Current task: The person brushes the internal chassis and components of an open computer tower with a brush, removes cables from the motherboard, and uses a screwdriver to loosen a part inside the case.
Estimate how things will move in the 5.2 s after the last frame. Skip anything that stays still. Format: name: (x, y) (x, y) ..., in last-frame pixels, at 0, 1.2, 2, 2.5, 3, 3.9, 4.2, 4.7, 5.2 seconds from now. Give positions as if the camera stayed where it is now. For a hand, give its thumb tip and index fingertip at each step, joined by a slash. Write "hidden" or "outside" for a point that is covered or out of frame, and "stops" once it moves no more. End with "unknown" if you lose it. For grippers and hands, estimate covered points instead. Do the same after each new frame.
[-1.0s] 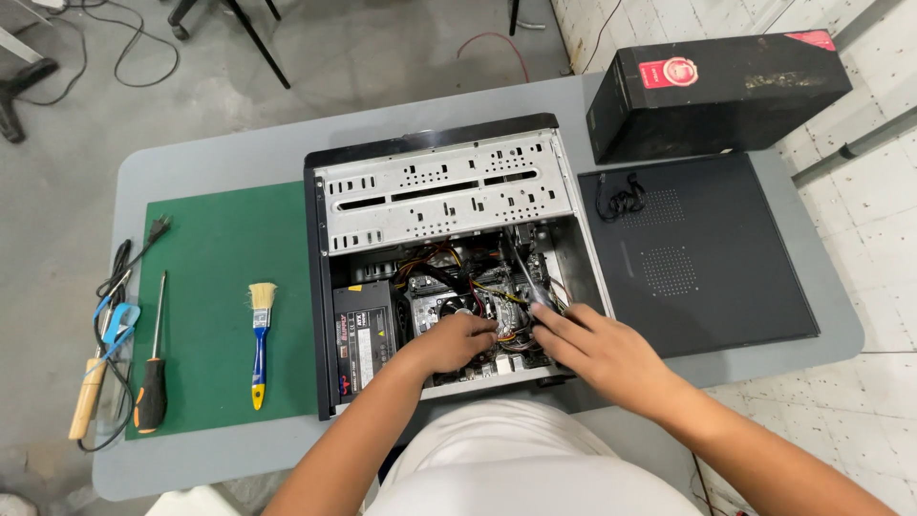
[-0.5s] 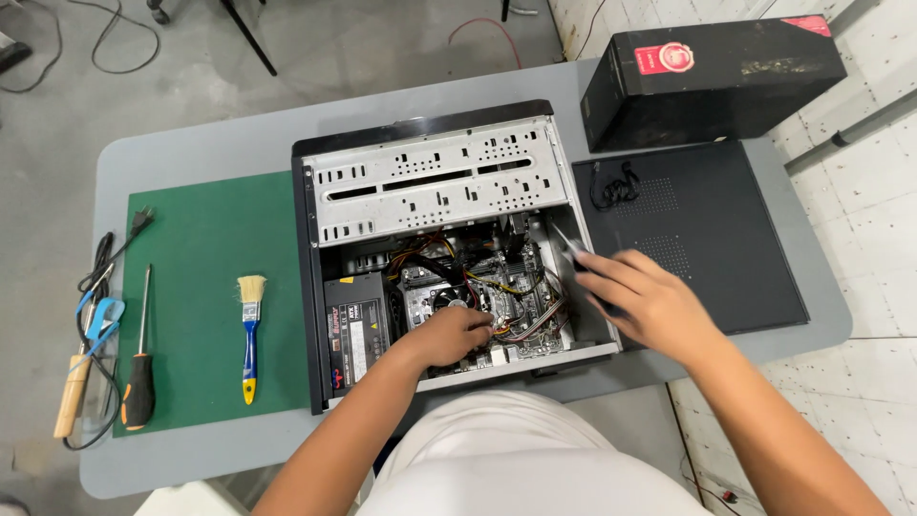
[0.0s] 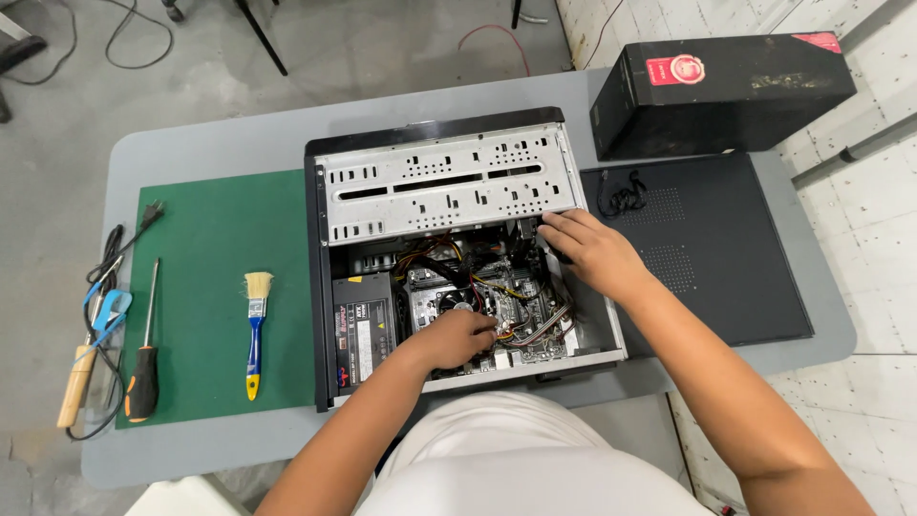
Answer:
screwdriver with dark translucent handle: (552, 244) (749, 218) (612, 60) (612, 59) (571, 38) (583, 17) (586, 19) (586, 25) (574, 37)
left hand: (493, 341)/(497, 328) (516, 275)/(503, 258) (539, 219)/(536, 222) (538, 220)/(516, 231) (538, 222)/(516, 231) (543, 225)/(520, 236) (525, 206)/(530, 227) (525, 211)/(526, 230) (546, 226)/(544, 236)
right hand: (564, 245)/(545, 229) (829, 192)/(851, 188) outside outside (571, 13)/outside outside outside outside (580, 22)/outside

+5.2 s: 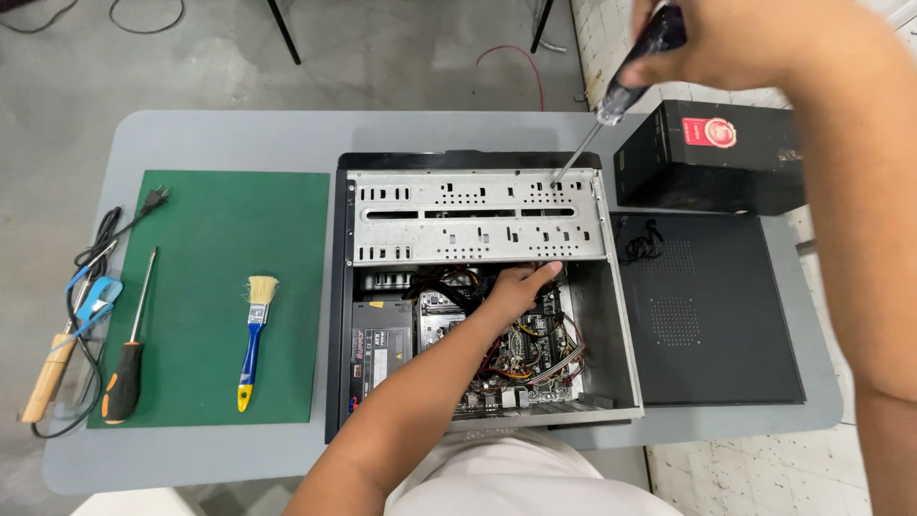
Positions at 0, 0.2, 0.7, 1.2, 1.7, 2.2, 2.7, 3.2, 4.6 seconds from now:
screwdriver with dark translucent handle: (622, 93) (625, 102) (624, 99) (628, 95) (631, 109) (630, 101) (615, 85) (652, 88) (612, 345)
left hand: (559, 265)/(551, 271) (558, 264)/(552, 273) (559, 264)/(547, 272) (559, 263)/(541, 270) (559, 264)/(536, 270) (562, 264)/(537, 271) (560, 265)/(534, 270) (559, 268)/(533, 272) (550, 287)/(529, 316)
right hand: (631, 81)/(647, 46) (608, 75)/(663, 28) (644, 102)/(638, 78) (607, 123)/(637, 44) (639, 100)/(668, 63) (633, 109)/(634, 73) (622, 52)/(625, 3) (683, 44)/(696, 15) (598, 357)/(616, 329)

